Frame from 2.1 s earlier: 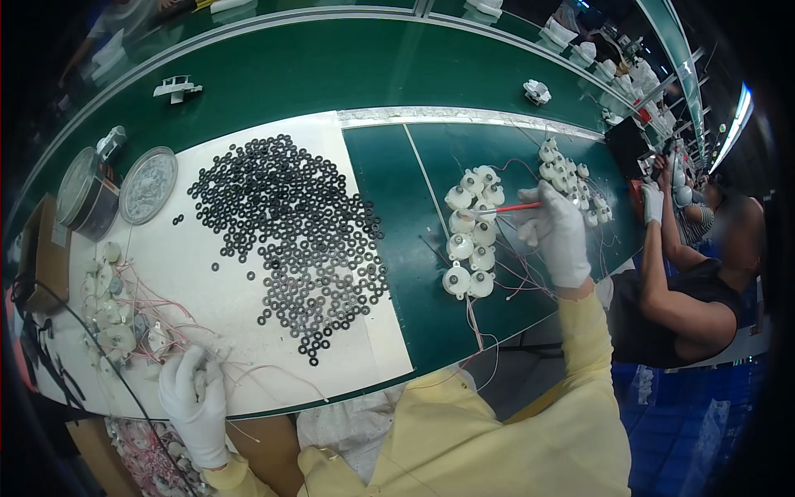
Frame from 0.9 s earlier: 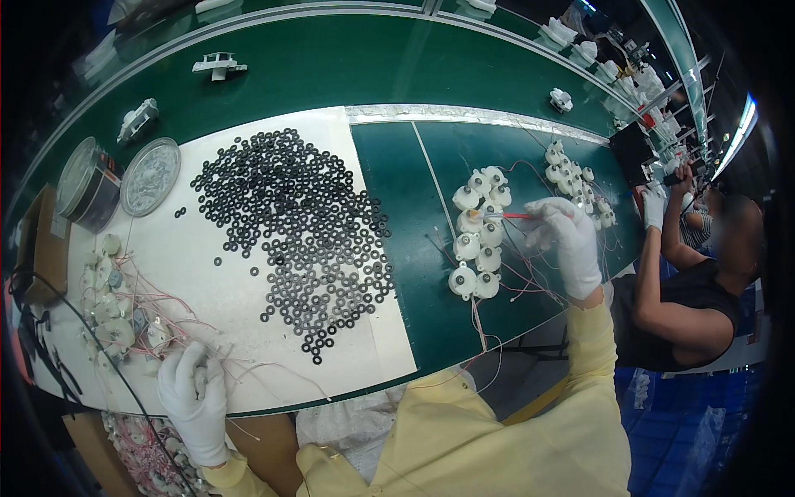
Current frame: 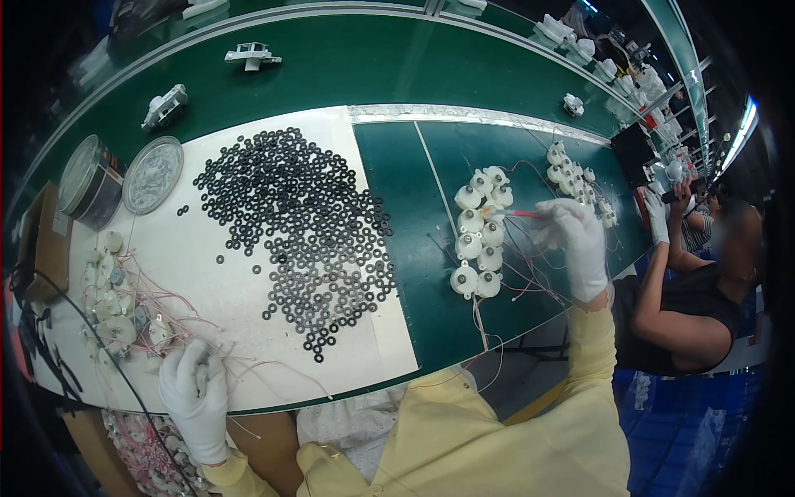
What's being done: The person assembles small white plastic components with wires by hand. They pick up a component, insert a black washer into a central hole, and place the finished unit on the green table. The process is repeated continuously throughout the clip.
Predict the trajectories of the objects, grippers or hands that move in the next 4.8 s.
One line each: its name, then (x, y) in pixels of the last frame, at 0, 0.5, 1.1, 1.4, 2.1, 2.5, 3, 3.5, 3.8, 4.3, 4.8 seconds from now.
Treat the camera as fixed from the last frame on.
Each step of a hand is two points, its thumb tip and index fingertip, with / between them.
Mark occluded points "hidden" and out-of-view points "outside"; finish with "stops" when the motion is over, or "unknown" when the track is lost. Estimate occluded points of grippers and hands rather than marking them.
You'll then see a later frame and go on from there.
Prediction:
small red-handled brush: (515, 214) (522, 226) (528, 229) (518, 230) (505, 239) (523, 239) (520, 253) (536, 257) (515, 271) (497, 275) (497, 285)
right hand: (555, 209)/(535, 207) (562, 220)/(542, 219) (571, 226)/(550, 223) (560, 225)/(539, 226) (547, 231)/(528, 233) (566, 235)/(547, 237) (561, 246)/(541, 248) (578, 252)/(558, 252) (559, 277)/(539, 269) (539, 290)/(519, 283) (539, 308)/(522, 305)

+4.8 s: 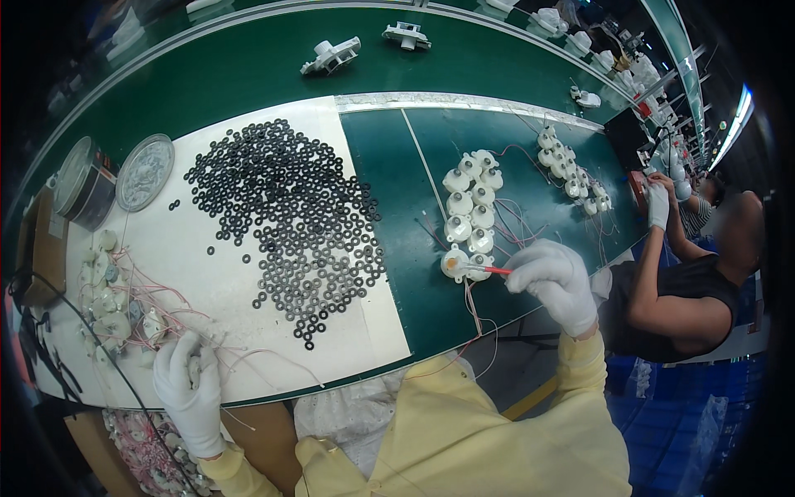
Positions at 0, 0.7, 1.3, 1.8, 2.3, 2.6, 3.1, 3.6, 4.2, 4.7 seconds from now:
small red-handled brush: (488, 268) (489, 265) (519, 259) (511, 266) (510, 270) (514, 271) (519, 237) (143, 186) (156, 198) (156, 198)
left hand: (204, 357)/(190, 337) (203, 356)/(189, 338) (202, 356)/(188, 337) (202, 355)/(188, 337) (203, 357)/(188, 337) (202, 356)/(187, 338) (194, 348)/(180, 332) (185, 324)/(171, 312) (149, 384)/(119, 365) (150, 472)/(38, 206)
right hand: (532, 291)/(515, 288) (534, 284)/(518, 282) (562, 280)/(546, 274) (556, 288)/(534, 275) (549, 292)/(531, 282) (554, 293)/(536, 284) (559, 269)/(545, 252) (199, 182)/(166, 186) (417, 311)/(368, 235) (407, 394)/(385, 340)

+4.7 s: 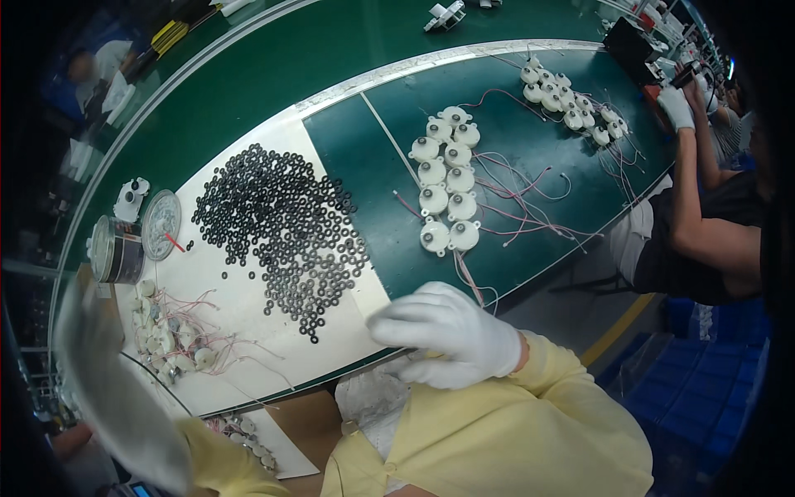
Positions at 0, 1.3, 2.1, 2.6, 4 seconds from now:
left hand: (150, 431)/(74, 300) (478, 176)/(458, 127) (434, 400)/(464, 320) (548, 225)/(560, 232) (567, 205)/(599, 238)
right hand: (402, 375)/(370, 325) (544, 196)/(543, 175) (520, 209)/(507, 198) (511, 199)/(495, 189) (585, 283)/(615, 237)

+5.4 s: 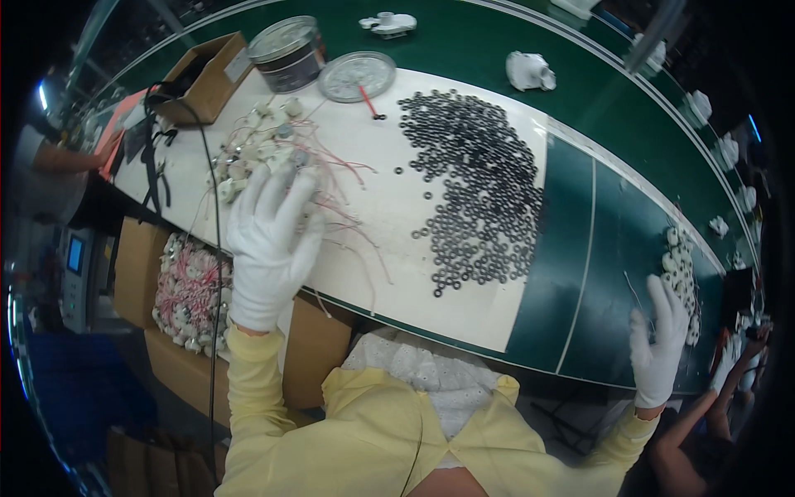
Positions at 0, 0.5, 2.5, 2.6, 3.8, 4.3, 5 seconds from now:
white plastic component with wires: hidden hidden (566, 288) (566, 286) hidden (545, 287) (546, 289)
left hand: (302, 215)/(306, 175) (316, 229)/(295, 179) (321, 134)/(315, 123) (324, 135)/(318, 123) (352, 250)/(362, 209) (356, 250)/(358, 211) (349, 253)/(355, 212)
right hand: (640, 315)/(655, 277) (287, 104)/(296, 96) (568, 283)/(578, 273) (565, 281)/(573, 268) (536, 307)/(535, 277) (542, 306)/(541, 268) (547, 305)/(551, 272)

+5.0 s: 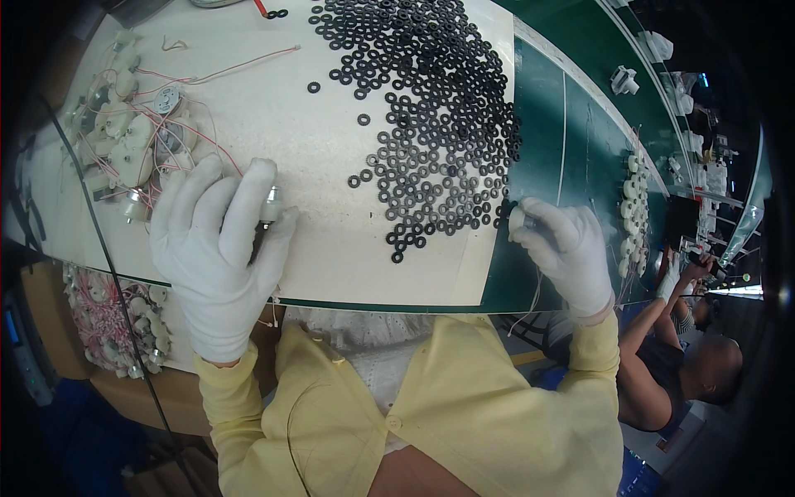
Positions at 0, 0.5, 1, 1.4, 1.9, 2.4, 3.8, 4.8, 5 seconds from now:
white plastic component with wires: (518, 222) (519, 221) (523, 219) (521, 216) (517, 213) (581, 170) stops
white plastic component with wires: (268, 205) (269, 205) (269, 203) (270, 204) (269, 203) (272, 200) (558, 401) (517, 236) (519, 233)
black washer: (507, 210) (507, 210) (507, 210) (509, 212) (554, 189) (591, 168) stops
left hand: (264, 216)/(262, 161) (264, 216)/(262, 161) (264, 217)/(261, 162) (272, 214)/(265, 162) (274, 213)/(267, 161) (270, 209)/(267, 157) (335, 227)/(313, 138) (262, 89)/(244, 82) (260, 94)/(248, 82)
right hand: (517, 237)/(527, 205) (521, 234)/(526, 209) (527, 230)/(529, 202) (531, 229)/(524, 211) (527, 225)/(523, 209) (575, 221)/(575, 199) (556, 433)/(556, 407) (519, 239)/(517, 215) (520, 238)/(517, 211)

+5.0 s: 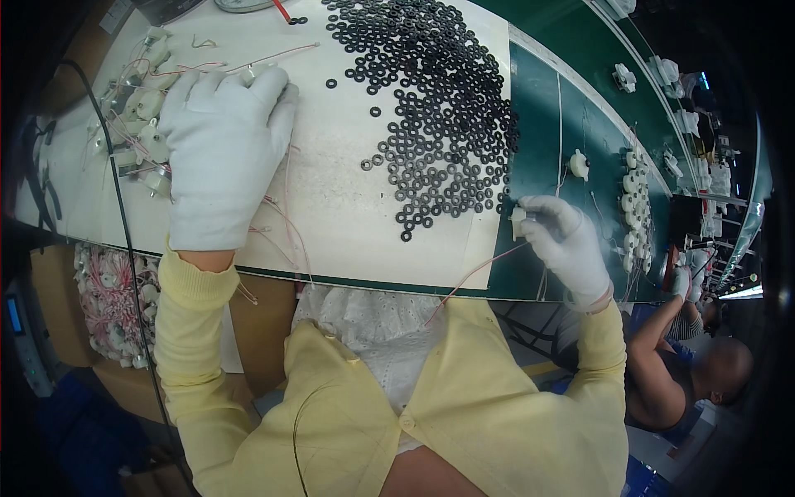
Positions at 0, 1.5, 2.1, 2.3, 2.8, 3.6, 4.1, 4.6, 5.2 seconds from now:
white plastic component with wires: (522, 222) (545, 222) (581, 189) (582, 182) (582, 182) (582, 182) (582, 182) hidden hidden
white plastic component with wires: hidden hidden (265, 67) (315, 132) (598, 118) (530, 214) (528, 200) (533, 188) (529, 201)
white plastic component with wires: hidden hidden hidden hidden (191, 195) (230, 190) (275, 206) stops
black washer: hidden (549, 216) (576, 189) (588, 177) (588, 177) (588, 177) (588, 177) hidden hidden
left hand: (283, 89)/(273, 77) (263, 68)/(262, 44) (256, 81)/(276, 10) (304, 147)/outside (380, 231)/(423, 160) (247, 177)/(229, 162) (275, 204)/(268, 178) (275, 204)/(266, 195) (276, 200)/(267, 191)
right hand: (524, 229)/(520, 204) (563, 212)/(560, 205) (573, 201)/(577, 185) (616, 205)/(630, 159) (641, 143)/(539, 77) (529, 215)/(541, 208) (531, 206)/(527, 184) (535, 198)/(536, 179) (537, 211)/(530, 196)

